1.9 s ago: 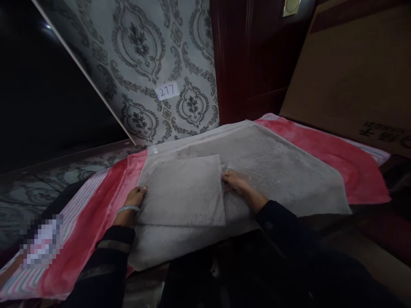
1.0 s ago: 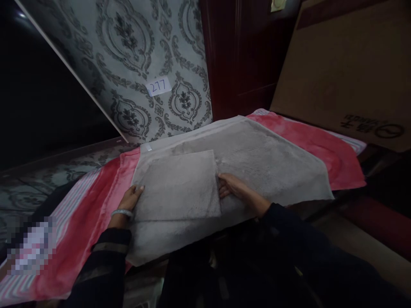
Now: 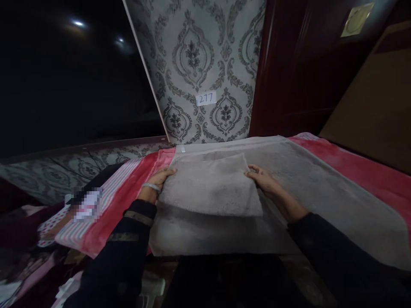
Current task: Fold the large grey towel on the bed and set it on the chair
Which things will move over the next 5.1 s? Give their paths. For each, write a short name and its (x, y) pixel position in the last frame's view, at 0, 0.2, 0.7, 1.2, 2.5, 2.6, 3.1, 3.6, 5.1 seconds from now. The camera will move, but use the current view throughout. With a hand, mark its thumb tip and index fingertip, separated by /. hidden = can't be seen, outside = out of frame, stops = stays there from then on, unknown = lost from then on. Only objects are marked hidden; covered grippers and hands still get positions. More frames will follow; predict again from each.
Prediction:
folded grey towel: (209, 184) (214, 183) (218, 193) stops
right hand: (245, 174)/(242, 168) (251, 177)/(249, 172) (229, 167)/(230, 158) (225, 177)/(226, 168) (221, 172)/(223, 166) (231, 173)/(233, 166) (214, 190)/(214, 179) (246, 197)/(248, 184) (189, 183)/(187, 174)

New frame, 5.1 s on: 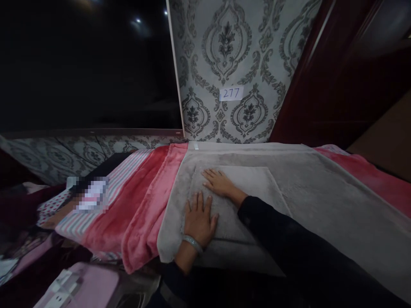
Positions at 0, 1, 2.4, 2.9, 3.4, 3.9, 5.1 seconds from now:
left hand: (215, 214)/(210, 197) (214, 216)/(209, 199) (213, 216)/(209, 199) (222, 172)/(218, 162) (218, 172)/(213, 166) (212, 174)/(205, 167) unknown
right hand: (203, 184)/(201, 173) (210, 187)/(209, 176) (273, 223)/(272, 205) (253, 170)/(254, 162) (249, 173)/(252, 168) (257, 175)/(260, 166) (276, 194)/(273, 197)

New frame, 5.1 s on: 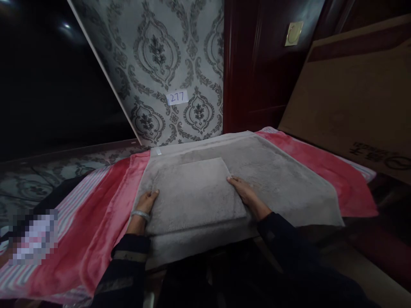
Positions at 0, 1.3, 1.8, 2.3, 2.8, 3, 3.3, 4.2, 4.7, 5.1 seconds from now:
folded grey towel: (194, 193) (204, 193) (201, 189) (200, 189) (200, 191) (200, 192) (199, 192) (192, 197) stops
right hand: (226, 179)/(226, 182) (218, 204)/(215, 203) (230, 201)/(217, 204) (241, 201)/(237, 206) (246, 198)/(247, 199) (230, 205)/(230, 204) (216, 206)/(216, 203) (240, 212)/(239, 212) (221, 177)/(220, 175) unknown

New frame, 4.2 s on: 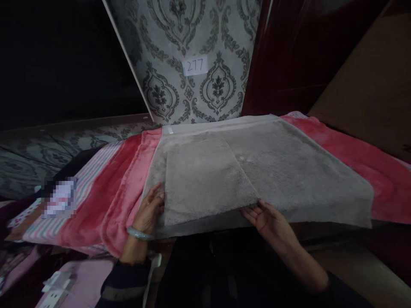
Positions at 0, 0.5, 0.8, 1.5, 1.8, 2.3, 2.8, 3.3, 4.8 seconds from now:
left hand: (166, 194)/(162, 183) (170, 164)/(167, 161) (174, 150)/(168, 152) (171, 150)/(168, 155) (173, 149)/(171, 150) (198, 158)/(195, 149) (188, 171)/(187, 158) (211, 194)/(208, 177) (199, 222)/(199, 203)
right hand: (256, 199)/(254, 199) (236, 161)/(235, 159) unknown

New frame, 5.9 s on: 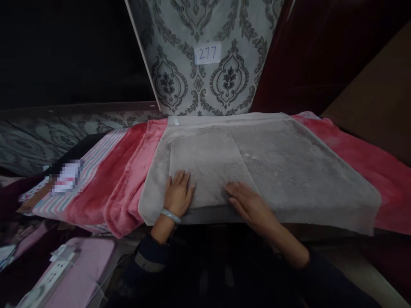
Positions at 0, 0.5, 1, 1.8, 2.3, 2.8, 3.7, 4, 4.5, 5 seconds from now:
left hand: (194, 183)/(192, 173) (216, 191)/(209, 174) (190, 192)/(188, 179) (201, 174)/(201, 160) (198, 151)/(197, 139) (201, 151)/(201, 142) (207, 186)/(207, 170) (184, 190)/(183, 176) (183, 202)/(181, 186) (184, 210)/(182, 189)
right hand: (228, 197)/(217, 184) (226, 184)/(224, 170) (243, 185)/(233, 174) (216, 180)/(208, 168) (215, 147)/(211, 138) (207, 152)/(202, 145) (222, 186)/(217, 171) (240, 189)/(236, 175) (258, 192)/(258, 183) (240, 196)/(242, 198)

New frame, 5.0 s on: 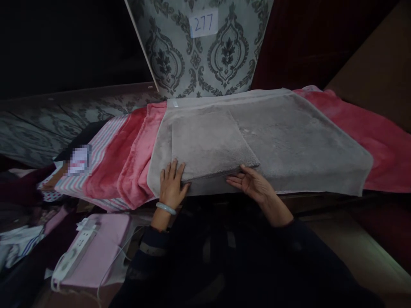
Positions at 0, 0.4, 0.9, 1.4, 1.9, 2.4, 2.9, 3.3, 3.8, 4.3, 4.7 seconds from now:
left hand: (187, 183)/(184, 164) (186, 182)/(183, 164) (194, 181)/(189, 161) (217, 169)/(214, 155) (188, 176)/(186, 163) (212, 166)/(211, 152) (191, 170)/(186, 157) (197, 173)/(192, 159) (208, 178)/(213, 162) (207, 178)/(213, 165) (220, 175)/(218, 160)
right hand: (238, 166)/(239, 168) (230, 165)/(230, 169) (232, 168)/(227, 176) (221, 165)/(216, 152) (231, 170)/(223, 159) (215, 162)/(209, 151) (228, 174)/(220, 163) (252, 167)/(249, 156) (254, 160)/(252, 152) (247, 158)/(247, 149) (247, 150)/(245, 142)

